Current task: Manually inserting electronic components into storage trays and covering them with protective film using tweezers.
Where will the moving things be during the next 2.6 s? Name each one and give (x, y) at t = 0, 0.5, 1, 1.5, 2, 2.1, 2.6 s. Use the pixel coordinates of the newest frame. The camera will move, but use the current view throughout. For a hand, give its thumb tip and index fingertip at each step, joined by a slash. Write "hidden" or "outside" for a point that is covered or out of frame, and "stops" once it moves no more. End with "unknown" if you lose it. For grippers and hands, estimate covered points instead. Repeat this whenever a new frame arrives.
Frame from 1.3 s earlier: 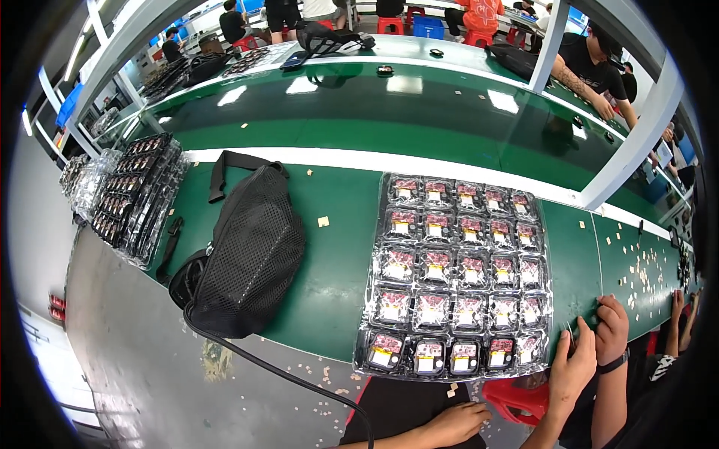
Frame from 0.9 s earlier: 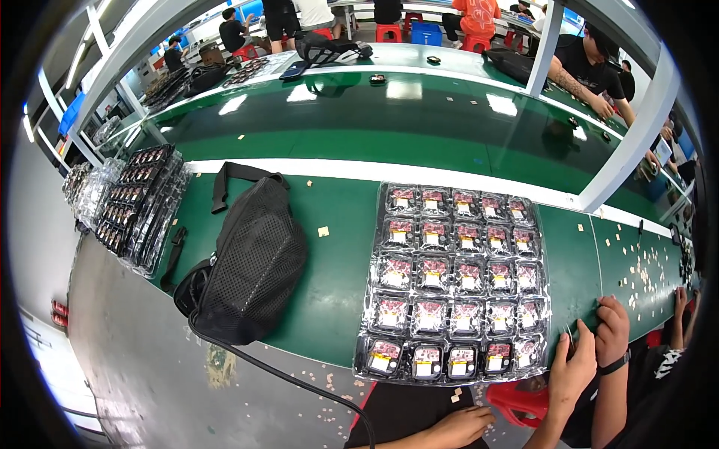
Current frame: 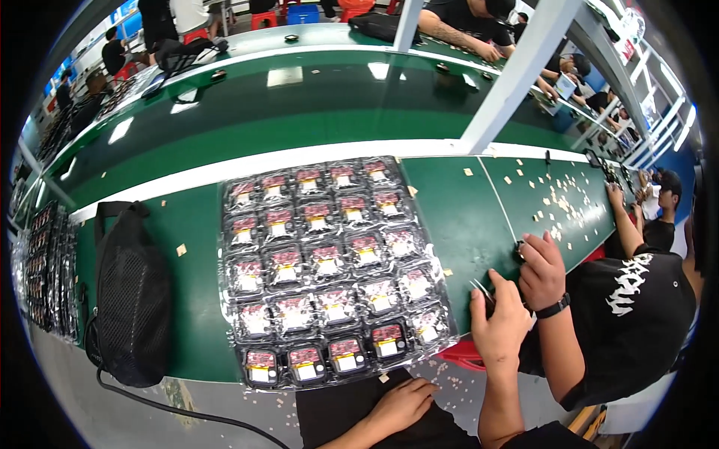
small black electronic module with red circuit board: (520, 250) (520, 250) (509, 266) (434, 384) (374, 407) (367, 406) (372, 411)
metal tweezers: (483, 292) (504, 280) (516, 281) (469, 401) (408, 406) (402, 408) (394, 402)
left hand: (430, 400)/(436, 388) (431, 400)/(437, 389) (431, 399)/(437, 389) (427, 414)/(410, 398) (396, 422)/(357, 398) (385, 423)/(346, 393) (384, 432)/(354, 395)
right hand: (476, 292)/(493, 273) (494, 281)/(517, 262) (505, 278)/(517, 268) (428, 409)/(451, 375) (386, 426)/(391, 398) (388, 418)/(385, 394) (386, 409)/(390, 395)

